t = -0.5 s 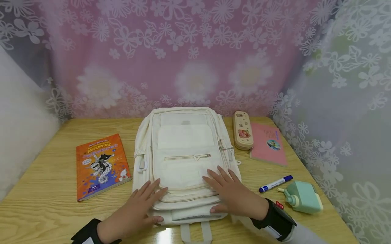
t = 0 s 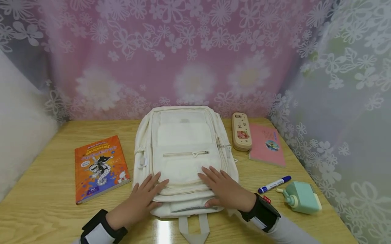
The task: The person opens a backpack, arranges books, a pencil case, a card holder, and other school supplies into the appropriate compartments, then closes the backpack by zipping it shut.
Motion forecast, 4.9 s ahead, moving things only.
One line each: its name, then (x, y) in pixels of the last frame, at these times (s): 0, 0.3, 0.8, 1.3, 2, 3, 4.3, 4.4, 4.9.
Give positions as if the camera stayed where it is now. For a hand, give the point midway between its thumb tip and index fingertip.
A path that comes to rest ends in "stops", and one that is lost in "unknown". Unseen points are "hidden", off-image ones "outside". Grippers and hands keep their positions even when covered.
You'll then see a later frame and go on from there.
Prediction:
left hand: (168, 192) (167, 186) (205, 155) (233, 150) (232, 151) (235, 152) (229, 194) (230, 197) (212, 198)
right hand: (205, 189) (218, 170) (236, 160) (232, 151) (245, 178) (228, 215) unknown

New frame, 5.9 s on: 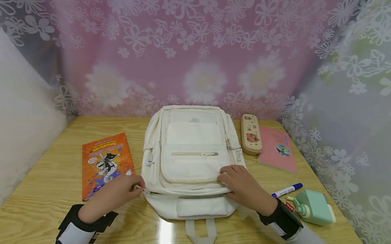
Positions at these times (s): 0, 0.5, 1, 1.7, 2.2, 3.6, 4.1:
orange illustrated book: (108, 163) (108, 163) (108, 163) (108, 163) hidden (99, 179) (158, 197)
left hand: (147, 191) (137, 177) (139, 146) (129, 145) unknown
right hand: (224, 187) (205, 186) (208, 187) (214, 169) (216, 135) (212, 117) (216, 108)

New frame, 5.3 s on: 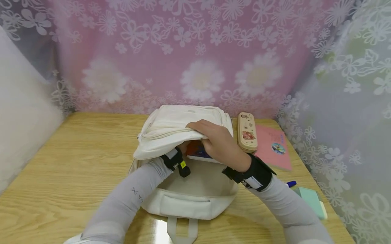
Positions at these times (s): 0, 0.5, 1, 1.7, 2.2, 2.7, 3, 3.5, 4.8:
orange illustrated book: (199, 150) (202, 152) (206, 154) (206, 154) (206, 154) (206, 154) (206, 154) hidden hidden
pink notebook: (273, 146) (273, 146) (273, 146) (273, 146) (267, 143) (277, 129) (285, 117) (219, 162) (201, 159)
right hand: (198, 130) (206, 125) (207, 125) (269, 140) (273, 146) unknown

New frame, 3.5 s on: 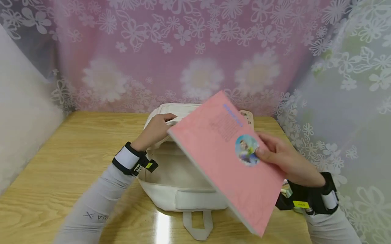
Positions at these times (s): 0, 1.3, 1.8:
white backpack: (180, 163) (193, 162) (202, 164)
pink notebook: (230, 160) (204, 157) hidden
left hand: (186, 125) (190, 123) (204, 137)
right hand: (252, 141) (211, 139) unknown

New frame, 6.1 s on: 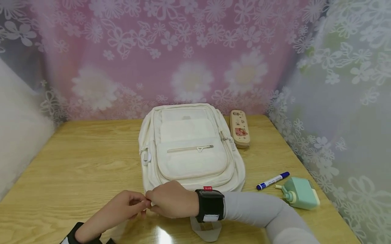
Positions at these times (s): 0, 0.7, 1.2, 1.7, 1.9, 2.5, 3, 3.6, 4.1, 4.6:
white backpack: (191, 158) (191, 158) (186, 160) (184, 158) stops
left hand: (152, 204) (156, 186) (146, 183) (167, 169) (191, 187) (185, 192) (185, 196) (180, 166) (208, 139) (224, 140)
right hand: (156, 208) (156, 204) (191, 195) (224, 190) (224, 191) (249, 170) (238, 148) (233, 143) (227, 148) (230, 142)

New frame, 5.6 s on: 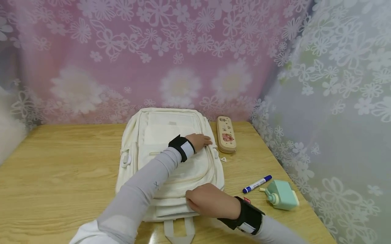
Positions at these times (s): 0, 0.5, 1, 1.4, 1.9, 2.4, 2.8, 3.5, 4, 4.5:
left hand: (213, 144) (201, 156) (191, 199) (185, 200) (182, 193) (137, 190) (122, 168) (129, 145) (154, 154) (171, 155)
right hand: (195, 202) (196, 202) (192, 195) (202, 184) (194, 183) (195, 178) (196, 180) (198, 183) (200, 169) (221, 163)

